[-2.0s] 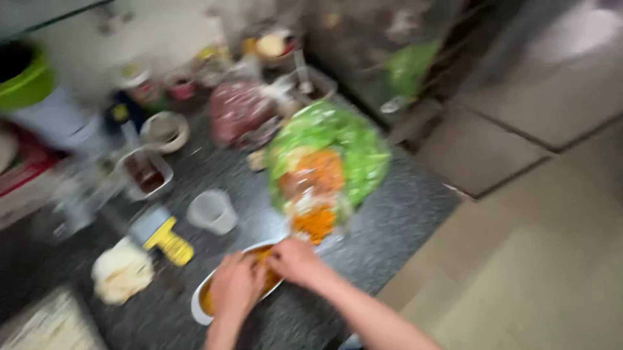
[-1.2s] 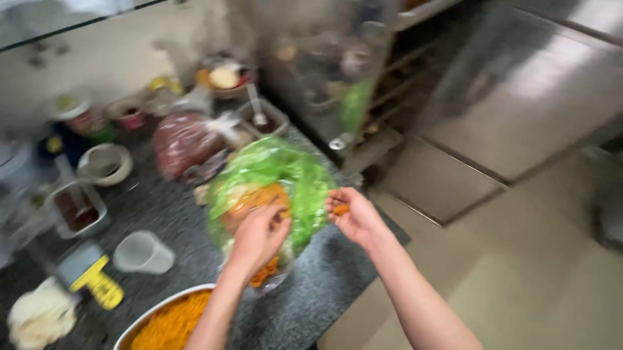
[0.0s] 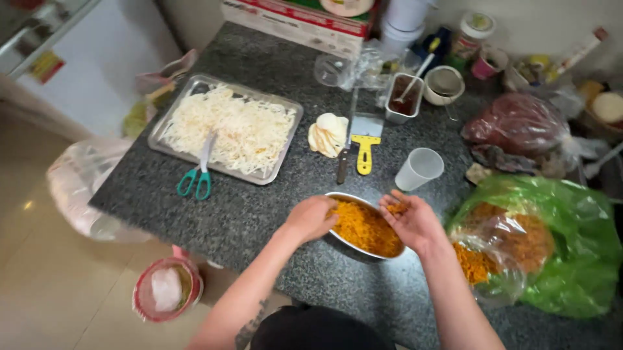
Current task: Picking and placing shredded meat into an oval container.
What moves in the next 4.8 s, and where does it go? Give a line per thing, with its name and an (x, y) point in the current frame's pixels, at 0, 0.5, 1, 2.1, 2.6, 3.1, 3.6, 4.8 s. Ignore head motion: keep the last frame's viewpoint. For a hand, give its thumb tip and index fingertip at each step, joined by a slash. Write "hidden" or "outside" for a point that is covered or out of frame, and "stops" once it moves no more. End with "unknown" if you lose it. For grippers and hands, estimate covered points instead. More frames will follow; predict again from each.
handful of orange shredded meat: (395, 207) (361, 202) (356, 198) (327, 203) (326, 207) (328, 208) (333, 208) (332, 202)
oval metal container: (360, 227) (336, 223) (322, 206) stops
left hand: (335, 217)/(334, 210) (337, 251)/(335, 199) (341, 223)/(324, 184) (321, 206)/(323, 201) (322, 210)/(324, 200) (326, 210)/(324, 206) stops
right hand: (404, 198)/(396, 194) (370, 186)/(356, 185) (363, 193)/(353, 182) (333, 205)/(331, 200) (329, 205)/(329, 207) (327, 211)/(328, 209) (331, 212)/(332, 209) (334, 200)/(333, 201)

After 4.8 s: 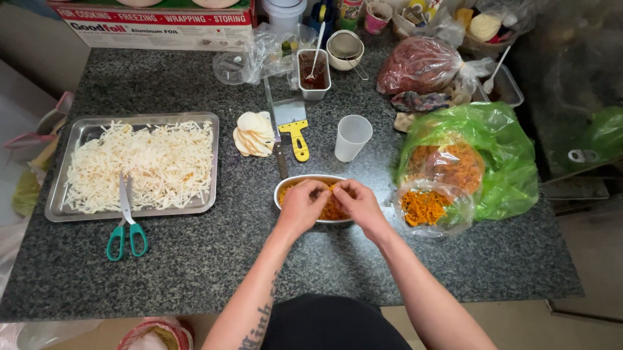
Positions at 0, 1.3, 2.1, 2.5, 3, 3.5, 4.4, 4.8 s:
handful of orange shredded meat: (332, 190) (332, 190) (331, 189) (342, 189) (333, 188) (334, 187) (346, 191) (338, 189)
left hand: (328, 198)/(328, 193) (329, 193)/(328, 188) (328, 193)/(327, 191) (318, 188)/(318, 186) (327, 192)/(327, 188) (331, 193)/(330, 188) (326, 192)/(326, 194) (333, 191)/(334, 185)
right hand: (334, 188)/(334, 189) (332, 194)/(333, 190) (336, 193)/(334, 190) (346, 187)/(342, 180) (339, 186)/(337, 187) (336, 190)/(336, 188) (347, 189)/(343, 192) (342, 193)/(338, 196)

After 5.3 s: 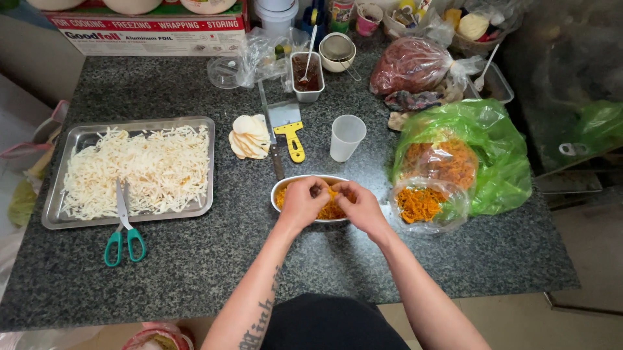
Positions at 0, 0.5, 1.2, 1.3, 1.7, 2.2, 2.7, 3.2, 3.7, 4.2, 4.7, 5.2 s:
handful of orange shredded meat: (331, 192) (332, 192) (348, 190) (343, 192) (332, 191) (329, 188) (330, 190) (339, 190) (329, 190) (335, 193) (330, 193) (334, 198)
left hand: (327, 195)/(327, 191) (329, 198)/(330, 196) (312, 189)/(313, 186) (314, 190)/(315, 187) (323, 195)/(323, 191) (327, 196)/(325, 195) (327, 197)/(324, 197) (317, 192)/(316, 191) (328, 198)/(324, 198) (320, 194)/(319, 193) (327, 198)/(324, 197) (310, 200)/(309, 196)
right hand: (336, 199)/(333, 191) (335, 198)/(334, 195) (345, 187)/(343, 188) (340, 187)/(338, 189) (335, 188)/(334, 185) (331, 189)/(328, 189) (332, 194)/(330, 193) (339, 189)/(335, 193) (333, 192)/(331, 194) (334, 193)/(334, 192) (332, 198)/(331, 197) (333, 200)/(338, 198)

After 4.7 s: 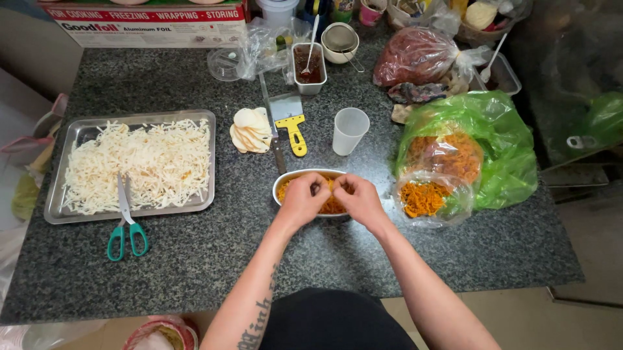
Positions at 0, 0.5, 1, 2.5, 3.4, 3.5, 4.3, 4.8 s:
left hand: (329, 191)/(326, 190) (312, 193)/(311, 188) (334, 192)/(335, 183) (325, 190)/(323, 189) (325, 186)/(325, 183) (326, 185)/(326, 182) (329, 189)/(327, 187) (310, 191)/(310, 190)
right hand: (335, 191)/(334, 190) (335, 193)/(341, 191) (355, 164)/(336, 171) (335, 185)/(333, 183) (330, 185)/(329, 185) (330, 184)/(331, 184) (335, 187)/(335, 190) (341, 192)/(339, 195)

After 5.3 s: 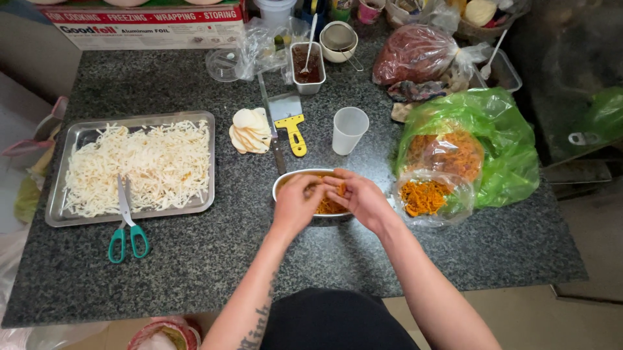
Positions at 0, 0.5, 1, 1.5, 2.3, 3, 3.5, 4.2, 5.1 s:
left hand: (323, 190)/(323, 185) (330, 189)/(333, 186) (328, 187)/(326, 181) (309, 177)/(310, 178) (325, 186)/(328, 175) (318, 185)/(320, 182) (320, 185)/(323, 186) (318, 187)/(320, 183) (324, 191)/(321, 189)
right hand: (344, 181)/(335, 171) (342, 181)/(333, 172) (335, 183)/(334, 175) (346, 181)/(336, 175) (334, 179)/(331, 188) (335, 186)/(328, 181) (331, 182)/(327, 188) (335, 182)/(329, 184) (330, 185)/(328, 188)

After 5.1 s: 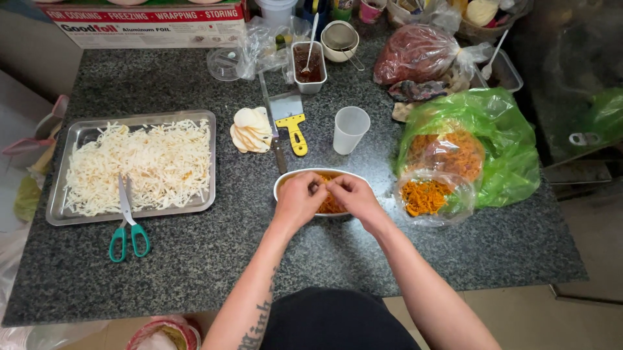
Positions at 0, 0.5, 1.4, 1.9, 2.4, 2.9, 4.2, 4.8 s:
right hand: (331, 185)/(329, 188) (338, 188)/(336, 182) (332, 186)/(329, 190) (330, 187)/(328, 183) (334, 190)/(327, 189) (334, 188)/(330, 185) (341, 186)/(334, 178) (339, 185)/(331, 173)

